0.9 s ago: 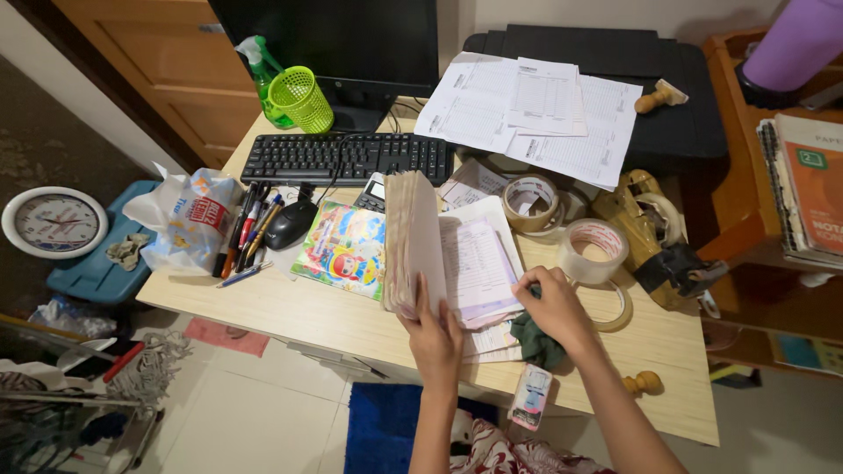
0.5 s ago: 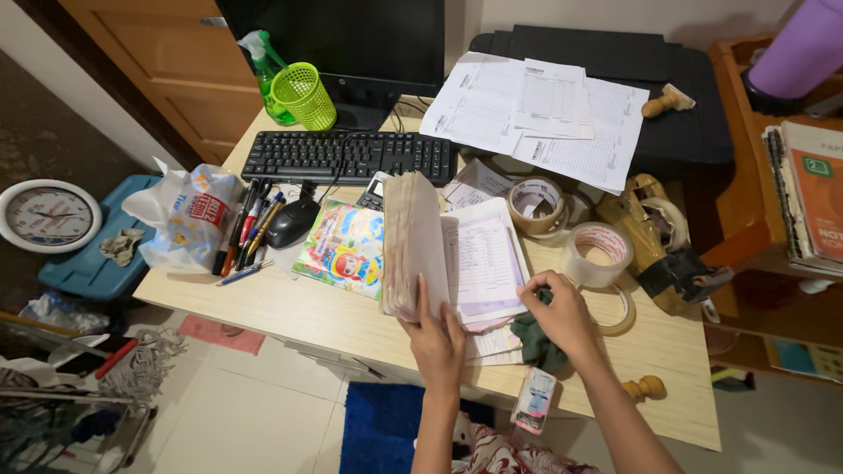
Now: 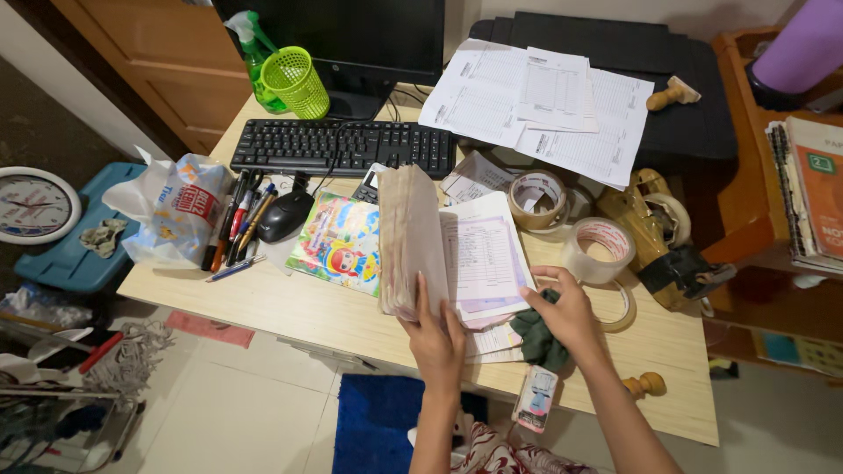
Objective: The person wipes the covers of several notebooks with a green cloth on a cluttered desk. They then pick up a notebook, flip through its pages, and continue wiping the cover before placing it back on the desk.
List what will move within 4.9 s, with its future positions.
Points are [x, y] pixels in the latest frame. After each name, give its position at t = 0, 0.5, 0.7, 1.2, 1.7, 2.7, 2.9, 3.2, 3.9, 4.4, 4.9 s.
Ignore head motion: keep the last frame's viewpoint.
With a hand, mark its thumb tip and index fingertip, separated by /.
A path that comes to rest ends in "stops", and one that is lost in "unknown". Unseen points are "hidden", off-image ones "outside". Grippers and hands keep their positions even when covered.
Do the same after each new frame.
thick receipt book with orange cover: [445, 253] [447, 252] [448, 248] [453, 251] [460, 249] [461, 253] [462, 252] [465, 250] stops
dark green cloth: [539, 337] [539, 338] [507, 327] [536, 345] [533, 348] [540, 345] [536, 343] [540, 342] [541, 325] [539, 316] [547, 313]
small pink and white box: [535, 399] [535, 399] [535, 399] [535, 399] [535, 399] [535, 399] [535, 399] [535, 399] [535, 399] [542, 379] [540, 381]
left hand: [445, 304]/[420, 277] [454, 306]/[425, 277] [473, 316]/[433, 280] [452, 318]/[448, 297] [467, 320]/[448, 278] [453, 322]/[455, 295] [452, 326]/[460, 288] [463, 315]/[460, 279] [506, 317]/[462, 269] [497, 314]/[460, 271] [497, 308]/[463, 272]
right hand: [523, 292]/[536, 272] [522, 293]/[527, 267] [490, 285]/[492, 258] [516, 295]/[531, 267] [520, 305]/[531, 282] [522, 302]/[536, 273] [522, 302]/[532, 275] [523, 298]/[539, 270] [527, 283]/[534, 261] [529, 271]/[530, 257] [526, 269]/[532, 269]

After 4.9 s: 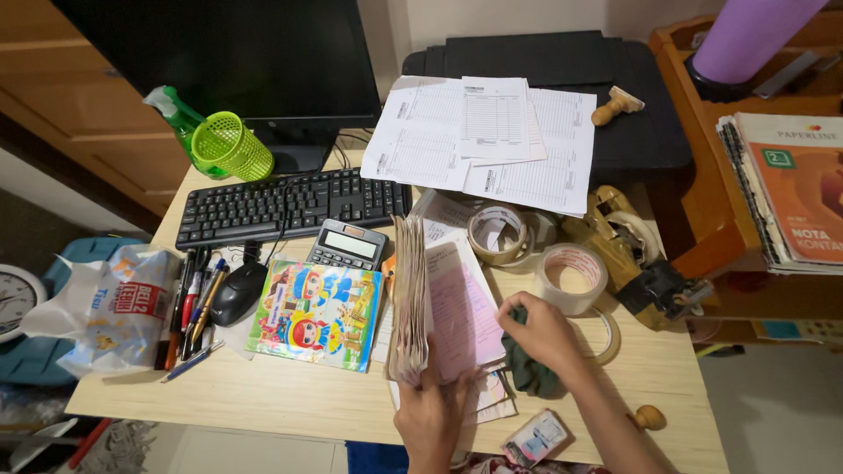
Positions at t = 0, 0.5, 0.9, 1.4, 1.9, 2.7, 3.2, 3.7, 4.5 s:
thick receipt book with orange cover: [432, 303] [427, 297] [412, 312] [407, 310] [404, 311] [410, 327] [413, 328] [418, 320] [434, 302]
dark green cloth: [529, 363] [493, 364] [522, 369] [515, 371] [521, 375] [537, 402] [536, 401] [533, 393] [528, 382]
left hand: [473, 372]/[428, 340] [451, 372]/[429, 339] [415, 373]/[403, 363] [404, 380]/[409, 367] [397, 382]/[397, 361] [456, 412]/[390, 370] [462, 410]/[398, 371] [463, 407]/[411, 371] [441, 393]/[437, 388]
right hand: [499, 318]/[506, 315] [458, 315]/[458, 313] [493, 325]/[497, 298] [487, 307]/[478, 309] [492, 300]/[485, 290] [509, 351]/[506, 335] [503, 360]/[500, 320] [503, 344]/[506, 344] [497, 328]/[493, 307]

